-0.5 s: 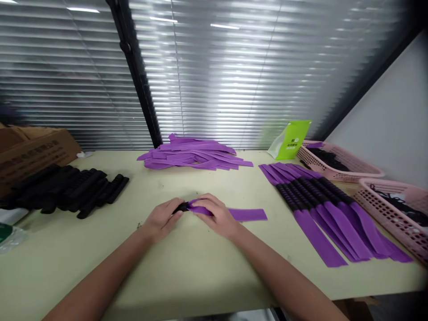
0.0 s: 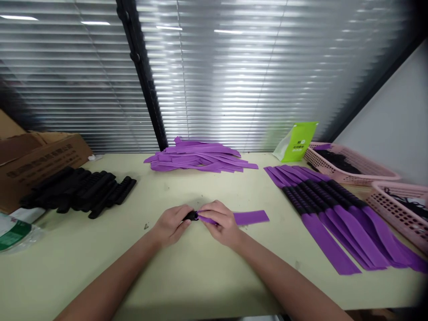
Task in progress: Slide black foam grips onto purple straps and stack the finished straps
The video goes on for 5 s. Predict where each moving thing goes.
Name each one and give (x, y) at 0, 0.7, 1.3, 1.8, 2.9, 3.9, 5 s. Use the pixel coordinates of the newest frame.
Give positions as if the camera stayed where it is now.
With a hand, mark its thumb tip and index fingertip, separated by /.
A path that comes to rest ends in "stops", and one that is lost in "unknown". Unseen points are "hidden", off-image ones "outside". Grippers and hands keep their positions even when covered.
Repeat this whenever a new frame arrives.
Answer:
purple strap: (218, 218) (216, 218) (216, 217) (214, 214) (209, 215) (211, 208) (204, 202)
black foam grip: (185, 216) (186, 218) (186, 213) (183, 210) (184, 213) (192, 209) (205, 201)
left hand: (189, 220)/(195, 213) (192, 222)/(198, 214) (191, 218)/(196, 210) (189, 214)/(194, 207) (190, 217)/(195, 209) (188, 218)/(184, 203) (174, 204)/(172, 204)
right hand: (203, 218)/(197, 215) (200, 222)/(198, 220) (203, 217)/(199, 215) (202, 217)/(198, 209) (201, 217)/(196, 216) (202, 211)/(204, 205) (218, 205)/(219, 201)

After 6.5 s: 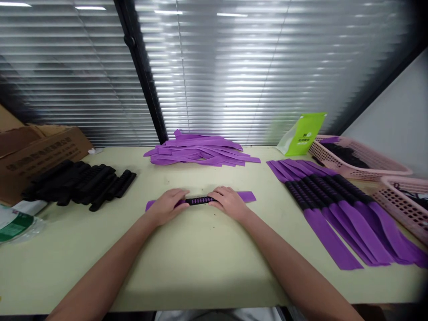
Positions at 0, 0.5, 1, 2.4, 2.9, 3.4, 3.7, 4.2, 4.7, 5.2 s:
purple strap: (201, 201) (202, 202) (203, 203) (203, 202) (203, 201) (202, 202) (203, 201) (262, 203) (292, 196) (289, 196)
black foam grip: (201, 201) (202, 202) (203, 203) (205, 202) (205, 201) (204, 202) (204, 201) (261, 202) (290, 194) (289, 196)
left hand: (186, 203)/(188, 193) (189, 208)/(182, 208) (190, 207)/(182, 209) (140, 175)/(140, 172) (192, 207)/(195, 193) (195, 206)/(198, 197) (193, 204)/(196, 193) (181, 195)/(183, 186) (184, 198)/(186, 188) (185, 199)/(188, 187)
right hand: (209, 204)/(209, 197) (210, 205)/(211, 200) (212, 207)/(213, 203) (254, 173)/(247, 177) (230, 186)/(229, 173) unknown

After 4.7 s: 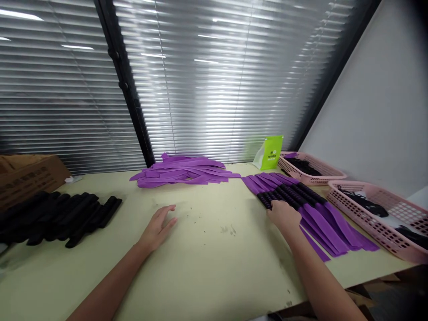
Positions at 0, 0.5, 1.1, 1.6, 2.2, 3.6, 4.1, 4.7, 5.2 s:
purple strap: hidden hidden (124, 202) (187, 208) (184, 206) (184, 206) (184, 206) (185, 208) (201, 213)
black foam grip: (103, 210) (103, 210) (103, 210) (103, 210) (103, 210) (149, 208) (175, 210) (206, 206) (189, 223)
left hand: (174, 219)/(175, 208) (175, 219)/(177, 208) (167, 217)/(162, 199) (171, 219)/(170, 206) (171, 219)/(170, 206) (153, 211)/(147, 206) (170, 216)/(175, 211) (176, 224)/(178, 216) (163, 222)/(171, 208)
right hand: (272, 210)/(272, 210) (222, 194)/(220, 185) (169, 213)/(167, 210) (218, 180)/(224, 172) (193, 176)/(201, 170) (213, 205)/(212, 198) (206, 212)/(204, 210) (205, 209)/(206, 202) (192, 228)/(188, 222)

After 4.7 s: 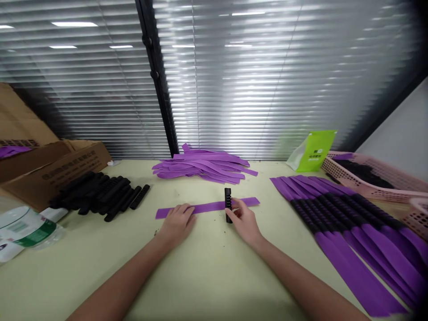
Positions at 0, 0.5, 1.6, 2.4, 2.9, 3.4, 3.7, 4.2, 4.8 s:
purple strap: (208, 207) (226, 215) (222, 214) (222, 213) (228, 212) (227, 213) (235, 209) (236, 205) (232, 201)
black foam grip: (228, 205) (210, 219) (239, 202) (254, 194) (218, 211) (259, 189) (206, 207) (172, 196) (170, 198)
left hand: (196, 217)/(198, 210) (184, 213)/(192, 200) (184, 216)/(194, 206) (190, 211)/(192, 199) (190, 211)/(192, 199) (189, 207)/(190, 197) (195, 210)/(196, 197) (173, 198)/(177, 188) (173, 198)/(174, 193)
right hand: (227, 208)/(228, 201) (212, 226)/(208, 218) (241, 206)/(239, 206) (251, 196)/(249, 197) (221, 212)/(218, 211) (258, 191)/(257, 189) (209, 207)/(207, 204) (188, 232)/(185, 218) (188, 234)/(184, 226)

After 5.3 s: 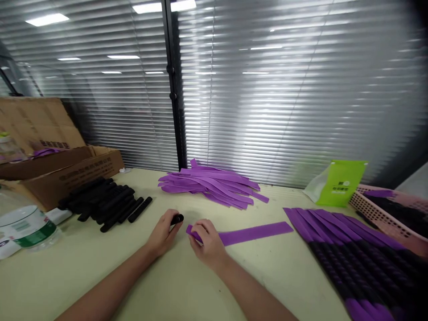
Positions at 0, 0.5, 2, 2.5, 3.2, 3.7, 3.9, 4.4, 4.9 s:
black foam grip: (174, 220) (175, 228) (176, 230) (175, 231) (172, 228) (171, 228) (172, 229) (165, 224) (169, 224)
left hand: (180, 221)/(181, 218) (185, 230)/(188, 223) (186, 231)/(190, 224) (186, 230)/(190, 225) (187, 230)/(185, 230) (188, 231)/(185, 230) (189, 231)/(185, 231) (182, 223)/(179, 225) (179, 231)/(182, 224)
right hand: (194, 236)/(190, 235) (192, 234)/(190, 224) (192, 232)/(186, 229) (193, 231)/(189, 225) (189, 233)/(185, 232) (189, 235)/(185, 228) (189, 236)/(186, 223) (188, 238)/(187, 222) (191, 235)/(187, 228)

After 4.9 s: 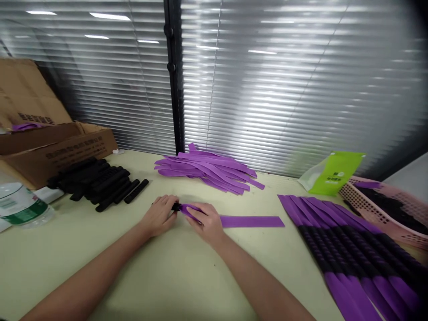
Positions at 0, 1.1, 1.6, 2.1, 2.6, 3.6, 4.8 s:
left hand: (176, 213)/(179, 206) (180, 213)/(188, 204) (181, 212)/(189, 204) (180, 213)/(188, 205) stops
right hand: (188, 217)/(185, 210) (195, 213)/(193, 215) (195, 215)/(193, 217) (194, 216)/(191, 218) (190, 216)/(187, 212) (188, 219)/(184, 215) (189, 217)/(185, 216)

